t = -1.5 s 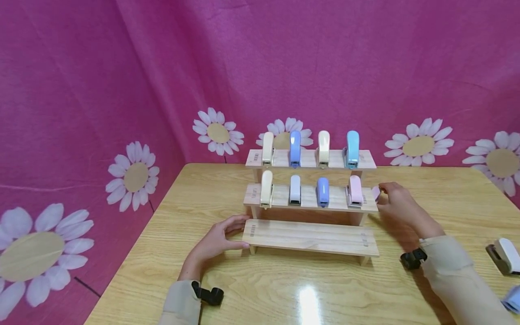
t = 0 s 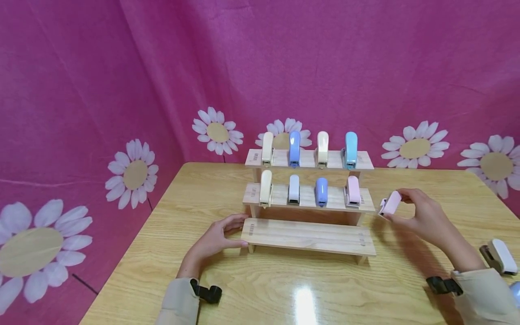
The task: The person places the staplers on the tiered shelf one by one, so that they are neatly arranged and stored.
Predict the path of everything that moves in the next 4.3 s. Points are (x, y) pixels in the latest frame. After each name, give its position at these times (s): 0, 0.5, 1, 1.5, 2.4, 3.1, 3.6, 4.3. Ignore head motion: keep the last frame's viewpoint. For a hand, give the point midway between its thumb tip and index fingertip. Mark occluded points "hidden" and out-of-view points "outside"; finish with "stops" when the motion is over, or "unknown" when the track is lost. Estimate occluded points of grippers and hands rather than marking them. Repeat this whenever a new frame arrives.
small pink stapler: (391, 204) (389, 211) (376, 222) (338, 225) (282, 228) (270, 229) stops
right hand: (388, 203) (387, 210) (374, 221) (338, 222) (284, 225) (271, 224) stops

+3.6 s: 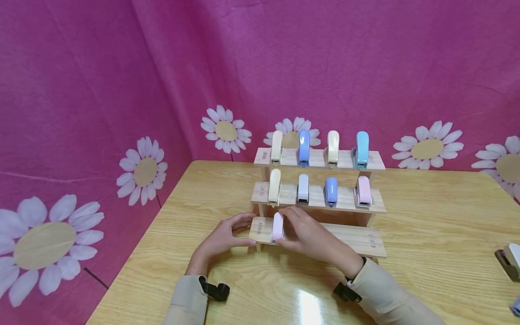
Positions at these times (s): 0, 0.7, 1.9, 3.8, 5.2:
small blue stapler: (516, 307) (516, 307) (516, 307) hidden (427, 252)
right hand: (279, 223) (282, 224) (387, 235) unknown

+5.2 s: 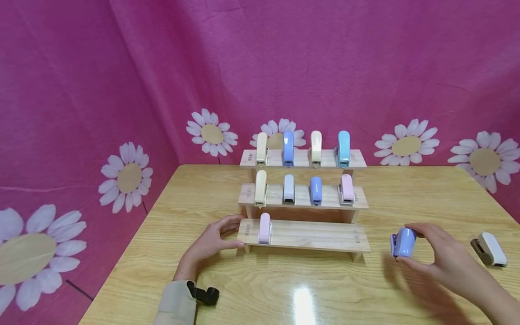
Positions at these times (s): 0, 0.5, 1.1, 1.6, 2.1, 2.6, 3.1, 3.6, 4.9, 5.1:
small blue stapler: (403, 244) (361, 236) (321, 231) (305, 230) (299, 230) stops
right hand: (398, 241) (358, 232) (321, 227) (303, 226) (298, 226) (296, 226) (296, 226) (314, 225) (463, 223) (474, 228)

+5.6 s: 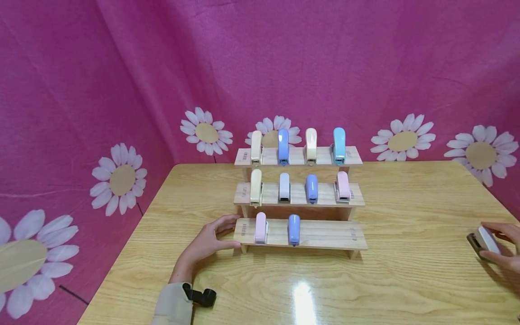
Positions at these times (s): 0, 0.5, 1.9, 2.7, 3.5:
white and brown stapler: (484, 243) (489, 246) (431, 230) (378, 232) (339, 232)
right hand: (469, 231) (481, 240) (428, 229) (378, 230) (341, 228)

